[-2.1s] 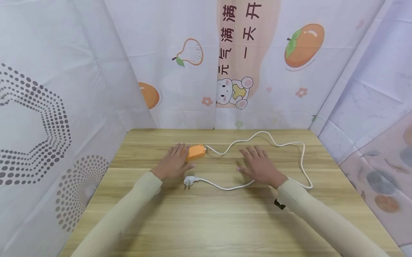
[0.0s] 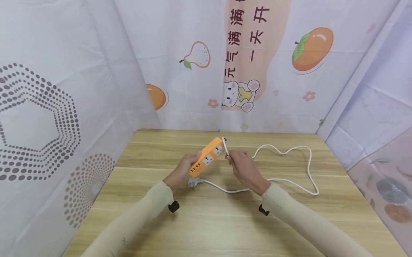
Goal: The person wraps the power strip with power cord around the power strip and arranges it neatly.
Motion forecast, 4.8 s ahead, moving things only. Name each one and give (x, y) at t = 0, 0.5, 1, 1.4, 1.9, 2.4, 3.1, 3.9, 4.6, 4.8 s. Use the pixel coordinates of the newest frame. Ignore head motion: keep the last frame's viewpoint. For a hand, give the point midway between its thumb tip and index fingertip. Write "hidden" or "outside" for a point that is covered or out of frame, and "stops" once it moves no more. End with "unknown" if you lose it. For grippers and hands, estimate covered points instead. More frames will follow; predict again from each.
orange power strip with white cord: (207, 157) (205, 164) (211, 185) (210, 175) (204, 164) (206, 165) (208, 181) (209, 184) (209, 169) (208, 166)
left hand: (201, 157) (204, 163) (207, 187) (208, 175) (199, 161) (200, 164) (200, 184) (207, 189) (206, 176) (205, 170)
right hand: (226, 160) (223, 168) (223, 175) (225, 165) (227, 161) (227, 166) (230, 183) (226, 176) (225, 164) (226, 161)

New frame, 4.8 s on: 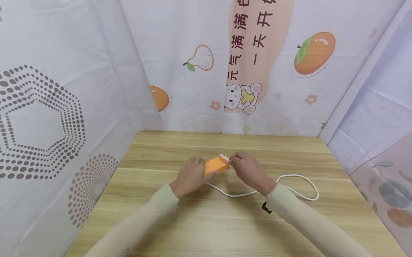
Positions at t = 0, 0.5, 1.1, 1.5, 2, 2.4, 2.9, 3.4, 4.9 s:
orange power strip with white cord: (211, 167) (205, 161) (210, 164) (210, 164) (214, 177) (217, 190) (219, 194) (217, 185) (208, 165)
left hand: (207, 172) (201, 166) (206, 168) (208, 167) (209, 182) (214, 195) (212, 198) (215, 191) (205, 169)
right hand: (228, 163) (228, 167) (229, 171) (229, 176) (231, 178) (230, 180) (229, 180) (229, 174) (228, 174)

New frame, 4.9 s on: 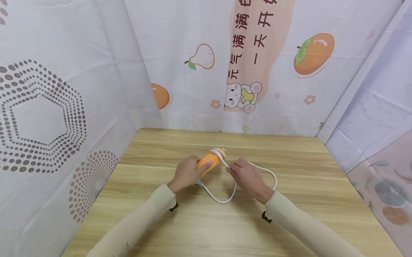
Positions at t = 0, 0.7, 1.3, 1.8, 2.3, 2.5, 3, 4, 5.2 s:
orange power strip with white cord: (208, 162) (211, 163) (215, 166) (217, 181) (217, 196) (216, 195) (215, 182) (204, 158) (211, 157)
left hand: (205, 166) (209, 162) (211, 167) (212, 185) (211, 200) (209, 199) (210, 188) (201, 161) (207, 159)
right hand: (227, 172) (228, 174) (227, 176) (233, 179) (230, 181) (230, 180) (228, 175) (228, 174) (232, 174)

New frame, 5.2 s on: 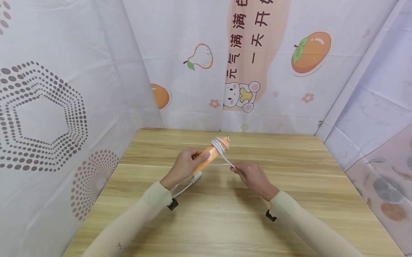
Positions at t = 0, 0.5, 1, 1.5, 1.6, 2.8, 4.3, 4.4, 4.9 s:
orange power strip with white cord: (210, 155) (213, 171) (214, 187) (216, 188) (216, 185) (212, 162) (214, 159) (214, 160) (216, 167)
left hand: (206, 157) (210, 174) (209, 191) (210, 194) (211, 192) (207, 169) (210, 163) (210, 164) (213, 168)

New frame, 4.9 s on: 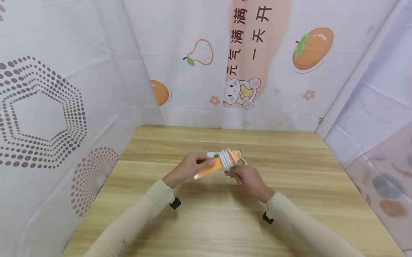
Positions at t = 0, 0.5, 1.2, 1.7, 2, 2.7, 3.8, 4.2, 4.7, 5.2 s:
orange power strip with white cord: (216, 164) (217, 183) (219, 192) (217, 183) (214, 176) (209, 162) (210, 159) (210, 154) (212, 159) (215, 172)
left hand: (213, 166) (215, 184) (213, 197) (212, 189) (209, 182) (204, 167) (206, 162) (207, 156) (210, 161) (209, 177)
right hand: (227, 176) (227, 178) (225, 181) (224, 174) (223, 172) (221, 168) (221, 168) (223, 169) (225, 172) (230, 174)

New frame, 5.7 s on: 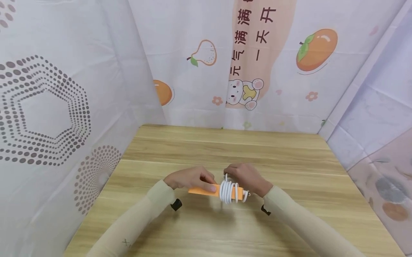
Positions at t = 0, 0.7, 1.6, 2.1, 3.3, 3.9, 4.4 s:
orange power strip with white cord: (218, 191) (219, 195) (217, 164) (218, 163) (220, 162) stops
left hand: (215, 193) (211, 196) (212, 168) (214, 165) (217, 164) stops
right hand: (225, 178) (227, 173) (225, 166) stops

